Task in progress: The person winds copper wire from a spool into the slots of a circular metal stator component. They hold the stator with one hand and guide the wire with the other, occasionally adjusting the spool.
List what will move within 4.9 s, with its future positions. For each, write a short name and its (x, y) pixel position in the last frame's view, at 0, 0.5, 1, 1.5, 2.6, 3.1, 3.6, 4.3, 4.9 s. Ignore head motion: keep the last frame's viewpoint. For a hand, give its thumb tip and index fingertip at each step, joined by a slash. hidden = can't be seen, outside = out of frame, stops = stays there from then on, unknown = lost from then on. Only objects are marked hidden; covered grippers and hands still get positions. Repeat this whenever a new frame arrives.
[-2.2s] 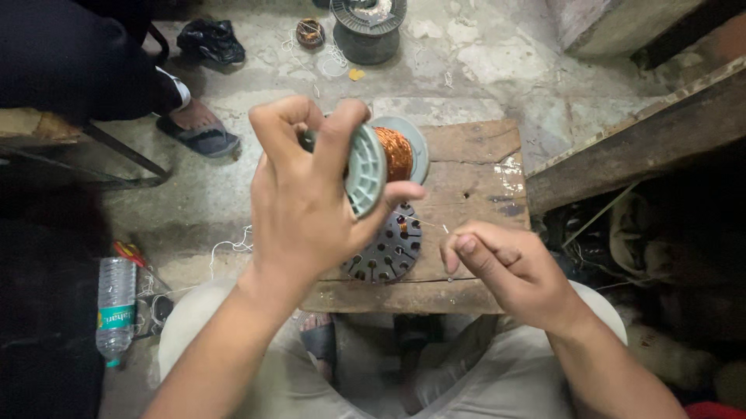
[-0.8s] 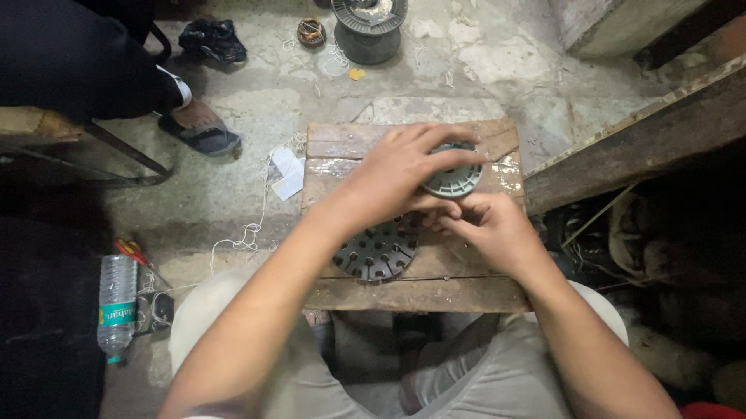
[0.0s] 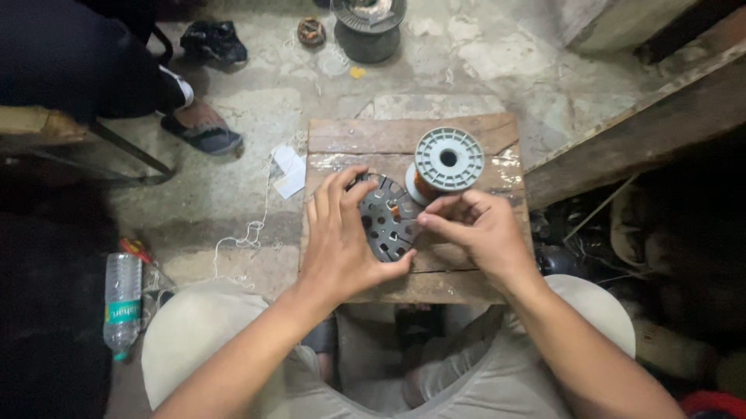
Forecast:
round slotted metal stator: (382, 219) (383, 229) (384, 227) (379, 225) (386, 237) (387, 237) (382, 235) (386, 237) (375, 228)
thin copper wire strand: (414, 219) (420, 213) (427, 215) hidden hidden (430, 235) (443, 229) (433, 246) (424, 260)
left hand: (407, 255)/(370, 181) (405, 271)/(382, 200) (405, 269)/(382, 198) (403, 264)/(372, 186) (401, 289)/(385, 216) (401, 284)/(391, 217) (404, 281)/(383, 206) (400, 286)/(391, 219) (405, 281)/(382, 201)
right hand: (429, 223)/(430, 213) (438, 194)/(442, 181) (460, 200)/(458, 200) (456, 207)/(453, 206) (433, 242)/(427, 231) (444, 244)/(439, 235) (456, 259)/(455, 241) (433, 246)/(425, 232) (437, 266)/(435, 255)

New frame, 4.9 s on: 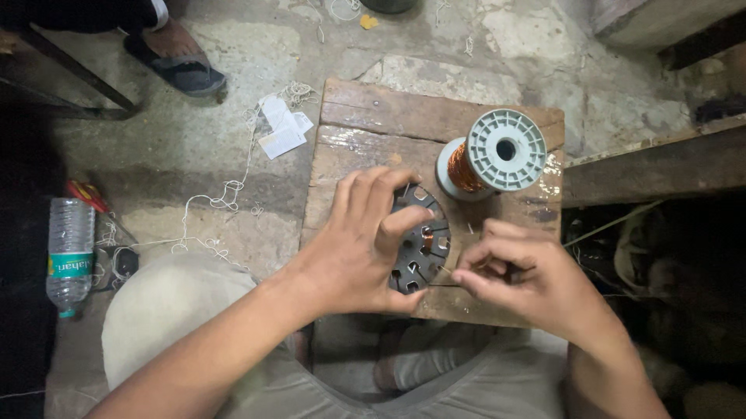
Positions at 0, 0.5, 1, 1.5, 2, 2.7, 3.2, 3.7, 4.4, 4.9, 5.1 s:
round slotted metal stator: (410, 239) (415, 238) (419, 245) (416, 243) (418, 245) (418, 247) (414, 245) (409, 235) (414, 243) (418, 245) (426, 242)
thin copper wire strand: (450, 271) (475, 229) hidden hidden hidden (452, 237) (450, 252) (471, 245) (474, 227) (466, 235) (463, 237)
left hand: (430, 297)/(427, 209) (429, 291)/(425, 206) (424, 296)/(429, 222) (425, 295)/(422, 211) (430, 300)/(416, 212) (426, 302)/(425, 220) (428, 298)/(429, 224) (426, 291)/(411, 192) (426, 295)/(418, 210) (419, 293)/(431, 225) (426, 294)/(448, 225)
right hand: (465, 280)/(464, 267) (485, 240)/(492, 225) (457, 269)/(455, 243) (528, 265)/(524, 237) (457, 275)/(511, 206) (460, 244)/(459, 232) (465, 260)/(466, 248) (486, 280)/(484, 271) (485, 237)/(489, 218) (458, 245)/(458, 240) (471, 243)/(474, 245)

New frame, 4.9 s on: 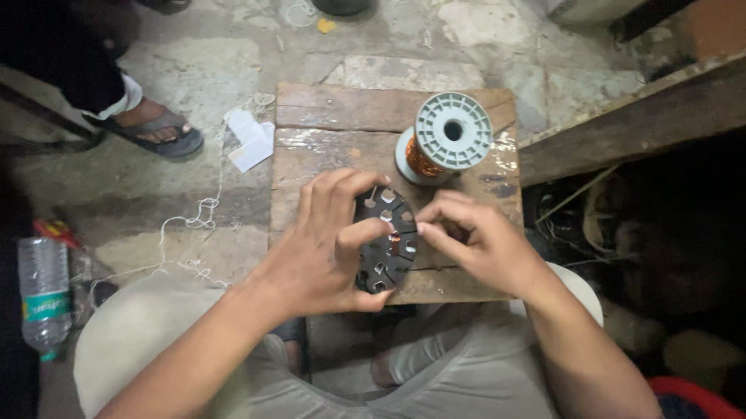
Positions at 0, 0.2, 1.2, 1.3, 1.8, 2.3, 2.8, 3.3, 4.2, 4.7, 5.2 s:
round slotted metal stator: (379, 240) (387, 235) (407, 228) (407, 228) (407, 228) (405, 228) (408, 229) (405, 228) stops
thin copper wire strand: (430, 224) (427, 227) hidden hidden (443, 221) (444, 224) (445, 228) (446, 231) (487, 192) (440, 220) hidden
left hand: (388, 286)/(384, 219) (395, 286)/(401, 217) (413, 277)/(417, 204) (413, 277)/(416, 207) (412, 277)/(416, 208) (417, 281)/(415, 205) (418, 280)/(415, 206) (418, 279)/(412, 204) (417, 277)/(409, 203) stops
right hand: (423, 235)/(423, 230) (435, 231)/(438, 233) (446, 245)/(443, 213) (440, 244)/(438, 219) (450, 229)/(455, 218) (463, 250)/(470, 239) (442, 244)/(443, 219) (458, 244)/(457, 232) (472, 217)/(476, 191) (451, 225)/(451, 216) (448, 254)/(452, 243)

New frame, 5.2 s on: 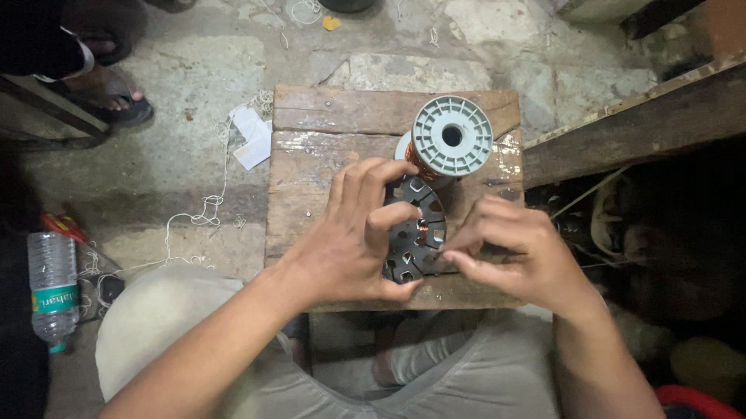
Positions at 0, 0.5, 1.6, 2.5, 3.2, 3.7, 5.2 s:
thin copper wire strand: hidden hidden (498, 190) (521, 193) (515, 239) (511, 277) hidden
left hand: (420, 282)/(415, 205) (423, 282)/(415, 208) (424, 280)/(413, 205) (424, 281)/(413, 206) (419, 281)/(412, 204) (419, 277)/(405, 198) (419, 275)/(403, 195)
right hand: (453, 260)/(458, 249) (475, 233)/(483, 215) (495, 256)/(498, 248) (527, 187)/(524, 183) (591, 201)/(580, 215) (579, 301)/(581, 296) (458, 261)/(468, 257)

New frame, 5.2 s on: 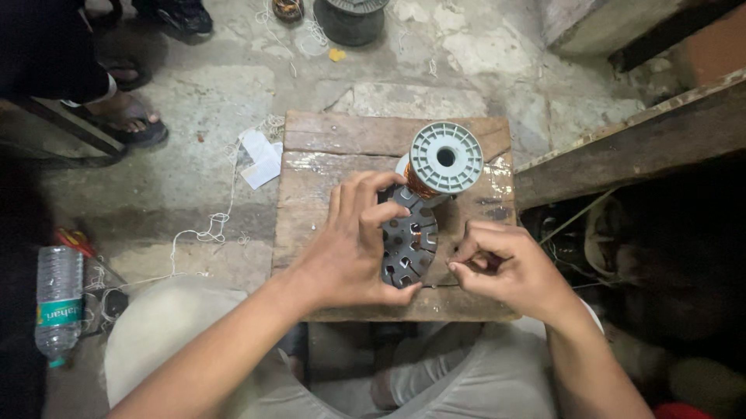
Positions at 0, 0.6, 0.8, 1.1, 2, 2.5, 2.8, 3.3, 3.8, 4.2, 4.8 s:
right hand: (454, 271)/(463, 268) (463, 247)/(471, 241) (474, 225)/(479, 224) (488, 226)/(488, 220) (496, 263)/(493, 254) (495, 303)/(496, 295) (499, 243)/(501, 238) (547, 205)/(550, 207) (524, 310)/(519, 303) (535, 232)/(531, 221) (638, 207)/(635, 220)

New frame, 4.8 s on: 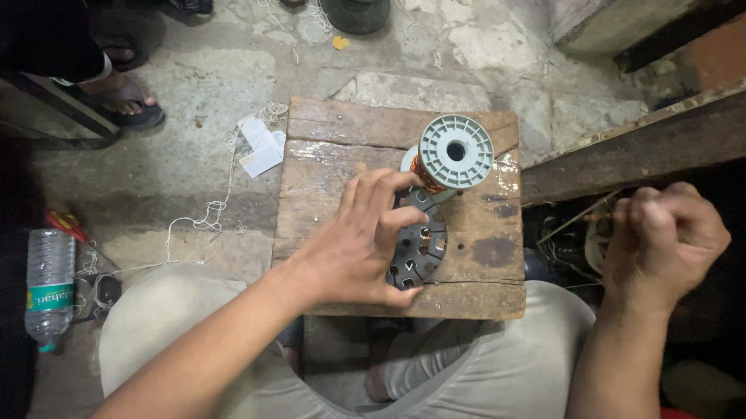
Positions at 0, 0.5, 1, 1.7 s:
round slotted metal stator: (410, 237) (402, 218) (401, 220) (395, 229)
thin copper wire strand: hidden (556, 264) (586, 274) (560, 206)
left hand: (418, 290)/(419, 211) (426, 263)/(390, 177) (421, 264)/(393, 180) (407, 277)/(390, 183)
right hand: (648, 210)/(645, 223) (688, 309)/(663, 293) (696, 303)/(678, 298) (591, 208)/(590, 207)

